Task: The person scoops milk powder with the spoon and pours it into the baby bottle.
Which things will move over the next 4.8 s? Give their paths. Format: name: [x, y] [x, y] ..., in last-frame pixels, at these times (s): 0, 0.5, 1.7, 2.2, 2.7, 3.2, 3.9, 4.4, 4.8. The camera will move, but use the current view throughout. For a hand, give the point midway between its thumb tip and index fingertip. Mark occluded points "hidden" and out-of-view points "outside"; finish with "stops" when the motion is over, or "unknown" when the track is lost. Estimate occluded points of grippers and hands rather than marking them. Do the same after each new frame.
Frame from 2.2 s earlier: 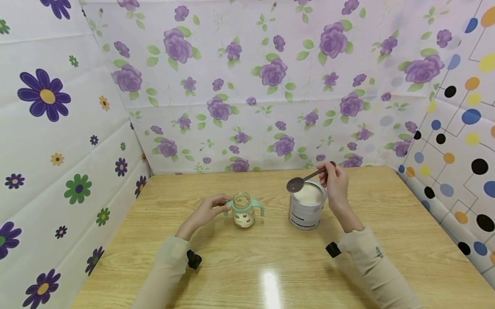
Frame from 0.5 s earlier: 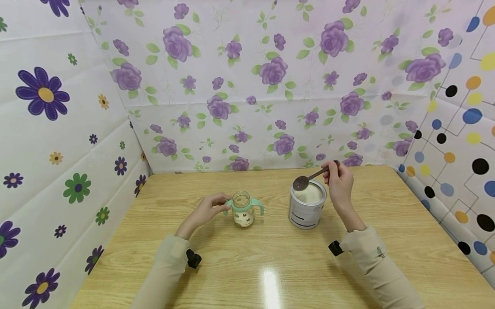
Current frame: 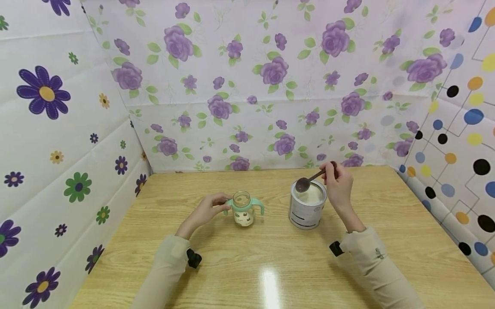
dark brown long-handled spoon: [315, 176] [313, 178] [307, 184] [308, 184] [308, 186] [308, 188] [309, 188] stops
right hand: [319, 166] [317, 167] [308, 173] [307, 175] [308, 176] [307, 177] [309, 176] [311, 174] [316, 173]

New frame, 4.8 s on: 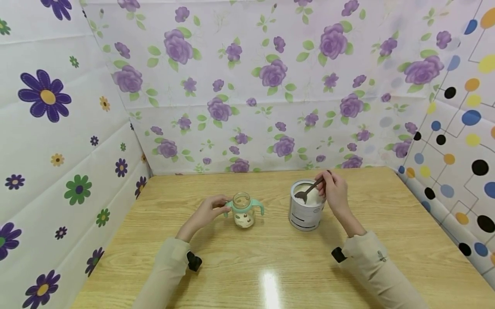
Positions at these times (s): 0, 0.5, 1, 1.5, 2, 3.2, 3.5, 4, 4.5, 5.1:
dark brown long-handled spoon: [311, 187] [313, 188] [315, 187] [315, 187] [317, 185] [320, 182] [320, 182] [318, 181] [316, 181] [313, 180]
right hand: [315, 174] [318, 174] [319, 175] [321, 175] [323, 173] [328, 171] [328, 170] [326, 170] [325, 169] [321, 169]

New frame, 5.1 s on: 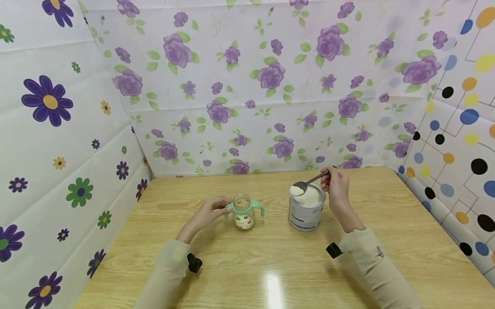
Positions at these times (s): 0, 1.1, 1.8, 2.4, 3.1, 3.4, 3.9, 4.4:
dark brown long-handled spoon: [312, 180] [304, 181] [298, 181] [295, 181] [290, 182] [288, 182] [285, 181] [284, 182]
right hand: [320, 169] [313, 170] [308, 170] [304, 171] [299, 171] [298, 171] [293, 171] [293, 171]

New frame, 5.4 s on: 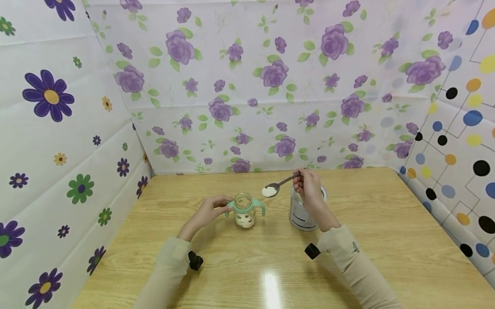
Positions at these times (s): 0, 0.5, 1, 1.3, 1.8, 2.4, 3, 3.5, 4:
dark brown long-handled spoon: [284, 181] [282, 183] [275, 183] [273, 184] [269, 184] [266, 184] [264, 185] stops
right hand: [292, 171] [290, 172] [285, 172] [283, 173] [280, 173] [277, 174] [274, 175] [271, 176] [268, 178]

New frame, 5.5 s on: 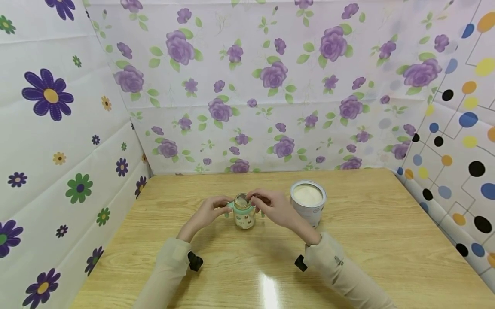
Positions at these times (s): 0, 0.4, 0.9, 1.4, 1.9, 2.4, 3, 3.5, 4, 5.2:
dark brown long-handled spoon: [254, 198] [254, 200] [256, 195] [259, 191] [257, 193] [255, 198] [256, 197] [264, 187] [267, 186] [301, 172]
right hand: [246, 197] [246, 203] [255, 191] [261, 186] [260, 187] [256, 197] [258, 197] [269, 181] [276, 179] [305, 166]

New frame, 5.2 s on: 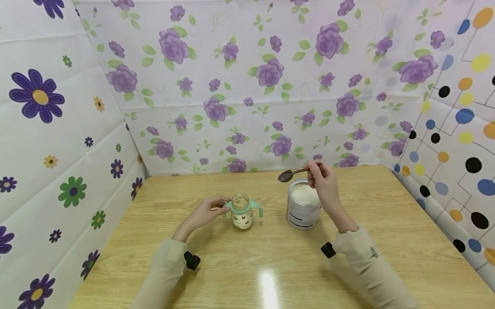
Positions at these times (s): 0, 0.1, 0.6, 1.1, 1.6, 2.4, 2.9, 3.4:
dark brown long-handled spoon: [299, 171] [301, 171] [310, 175] [317, 181] [316, 181] [310, 184] [308, 188] [311, 192]
right hand: [303, 166] [305, 166] [307, 170] [314, 172] [312, 173] [309, 180] [308, 183] [313, 185]

